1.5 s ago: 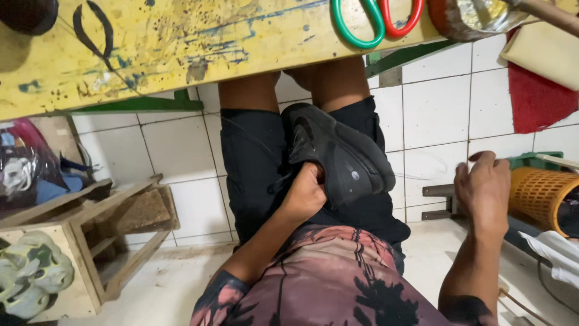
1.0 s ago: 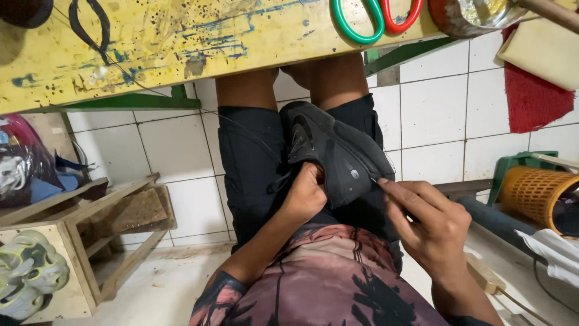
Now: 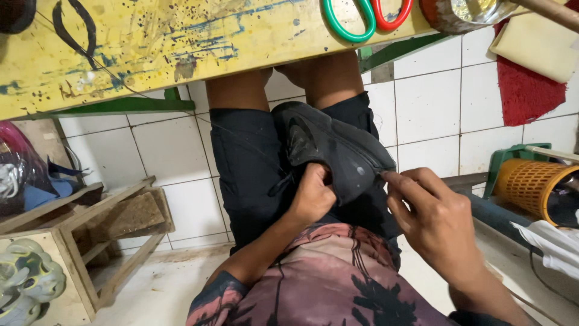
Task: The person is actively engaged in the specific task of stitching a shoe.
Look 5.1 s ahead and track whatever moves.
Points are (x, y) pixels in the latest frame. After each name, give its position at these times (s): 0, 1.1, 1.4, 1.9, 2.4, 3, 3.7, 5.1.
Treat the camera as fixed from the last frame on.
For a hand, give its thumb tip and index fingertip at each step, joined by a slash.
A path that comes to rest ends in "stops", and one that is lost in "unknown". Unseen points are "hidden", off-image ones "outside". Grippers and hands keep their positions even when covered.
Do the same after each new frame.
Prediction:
black shoe: (338, 150) (340, 150) (337, 152) (339, 153) (342, 147) (349, 141) (342, 146) (338, 138)
left hand: (352, 181)/(354, 174) (336, 181)/(338, 181) (321, 174)/(313, 178) (352, 172)/(360, 163) (358, 167)/(365, 153) (361, 169)/(364, 161) (331, 161)/(346, 152) (321, 146)/(318, 154)
right hand: (392, 188)/(385, 175) (393, 178)/(401, 172) (415, 198)/(392, 187) (415, 199)/(397, 187) (402, 177)/(400, 171) (465, 136)/(479, 139) (418, 206)/(391, 175) (404, 218)/(404, 202)

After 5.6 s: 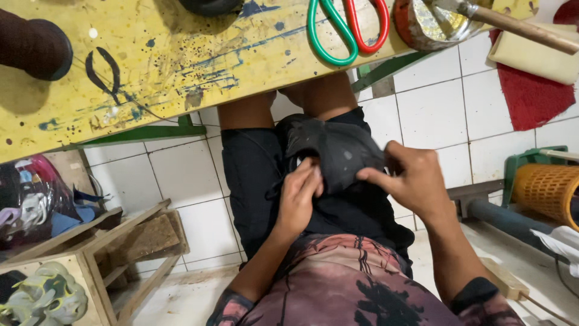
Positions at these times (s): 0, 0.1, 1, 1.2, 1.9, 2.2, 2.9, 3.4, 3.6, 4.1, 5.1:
stitching awl: hidden hidden hidden hidden hidden (414, 179) (402, 182) (400, 177) (400, 178) (391, 165) hidden
left hand: (317, 169)/(319, 195) (316, 187)/(316, 209) (351, 168)/(358, 164) (352, 164)/(359, 158) (347, 158)/(350, 148) (342, 168)/(343, 149) (347, 169)/(350, 154) (348, 170)/(352, 158) (351, 170)/(355, 159) (360, 169)/(366, 160) (359, 175)/(367, 169)
right hand: (360, 174)/(390, 169) (360, 172)/(402, 174) (366, 176)/(365, 150) (369, 170)/(381, 152) (367, 169)/(385, 156) (406, 157)/(405, 146) (384, 171)/(377, 160) (385, 167)/(375, 162) (385, 167)/(376, 162) (388, 170)/(363, 135) (426, 170)/(400, 151)

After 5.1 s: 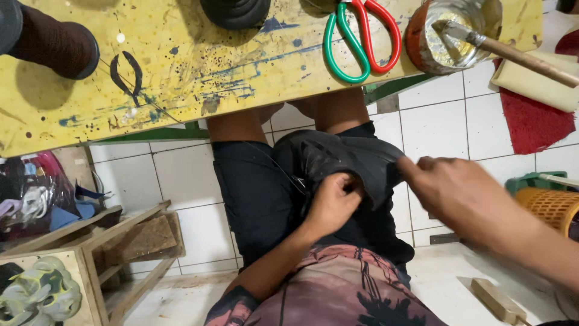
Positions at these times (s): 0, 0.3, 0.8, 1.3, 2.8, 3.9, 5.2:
black shoe: (349, 163) (348, 163) (349, 163) (346, 164) (354, 165) (348, 175) (326, 176)
stitching awl: hidden hidden hidden hidden (425, 208) (419, 184) hidden
left hand: (365, 188)/(372, 182) (346, 177)/(347, 172) (357, 190)/(361, 190) (361, 187)/(366, 187) (346, 171)/(353, 183) (349, 181)/(357, 180) (319, 184)/(310, 187)
right hand: (432, 187)/(407, 167) (424, 182)/(405, 171) (420, 187)/(409, 178) (414, 189)/(412, 183) (429, 184)/(426, 197) (409, 172)/(410, 178) (358, 193)/(393, 198)

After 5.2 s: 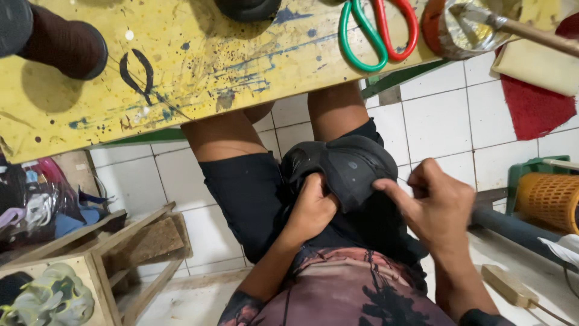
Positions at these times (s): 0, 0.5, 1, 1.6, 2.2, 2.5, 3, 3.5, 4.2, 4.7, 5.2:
black shoe: (344, 168) (343, 166) (342, 157) (346, 154) (348, 155) (349, 163) (347, 164) stops
stitching awl: hidden hidden hidden hidden hidden (484, 125) (424, 164) (425, 167) (407, 160) hidden hidden
left hand: (337, 176)/(328, 180) (308, 178)/(310, 182) (342, 178)/(345, 155) (352, 172)/(349, 151) (347, 172)/(339, 155) (349, 177)/(344, 161) (348, 177)/(345, 164) (350, 176)/(350, 167) (361, 178)/(363, 172) (360, 175)/(364, 171) (337, 177)/(348, 166)
right hand: (377, 184)/(413, 188) (376, 176)/(421, 192) (373, 165)/(413, 181) (381, 167)/(411, 156) (386, 174)/(408, 156) (480, 119)/(484, 95) (413, 164)/(405, 156) (414, 167)/(403, 156) (410, 168)/(407, 164) (399, 177)/(404, 163) (422, 187)/(404, 173)

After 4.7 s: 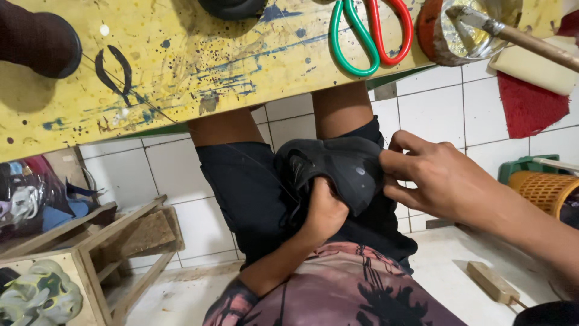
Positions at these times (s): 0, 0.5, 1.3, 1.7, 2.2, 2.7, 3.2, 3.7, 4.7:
black shoe: (337, 170) (337, 172) (344, 170) (349, 162) (351, 165) (354, 163) (347, 159) (350, 154) (350, 160)
stitching awl: hidden hidden hidden hidden (430, 203) (452, 190) (426, 171) (421, 183) hidden
left hand: (351, 180)/(355, 175) (327, 182)/(339, 171) (354, 187)/(359, 192) (359, 181)/(362, 176) (357, 180)/(363, 178) (351, 170)/(365, 168) (343, 168)/(355, 165) (343, 167)/(346, 158) (328, 164)/(337, 158)
right hand: (388, 187)/(394, 174) (411, 198)/(394, 183) (404, 189)/(396, 175) (398, 167)/(426, 186) (438, 182)/(427, 194) (433, 184)/(430, 199) (407, 159)/(403, 145) (429, 185)/(437, 207) (378, 174)/(418, 171)

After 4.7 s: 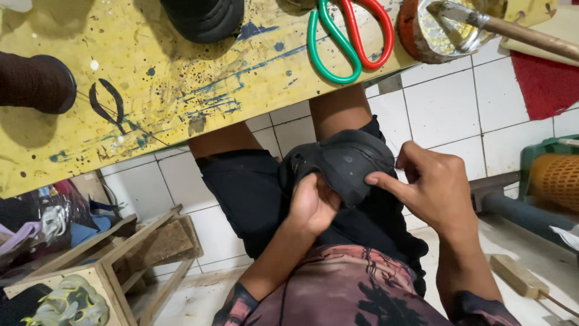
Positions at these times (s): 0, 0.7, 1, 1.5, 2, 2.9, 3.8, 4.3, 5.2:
stitching awl: hidden (405, 192) hidden hidden hidden (413, 179) (408, 168) (406, 166) hidden
left hand: (324, 169)/(333, 163) (345, 174)/(357, 161) (340, 178)/(348, 164) (336, 171)/(348, 169) (342, 172)/(354, 164) (340, 176)/(352, 177) (356, 183)/(362, 176) (357, 182)/(361, 174) (361, 179)/(363, 169)
right hand: (368, 180)/(411, 174) (366, 181)/(379, 188) (367, 169)/(385, 145) (369, 168)/(394, 157) (459, 129)/(455, 114) (390, 170)/(384, 166) (393, 169)/(377, 141) (391, 173)/(399, 146) (394, 174)/(402, 167)

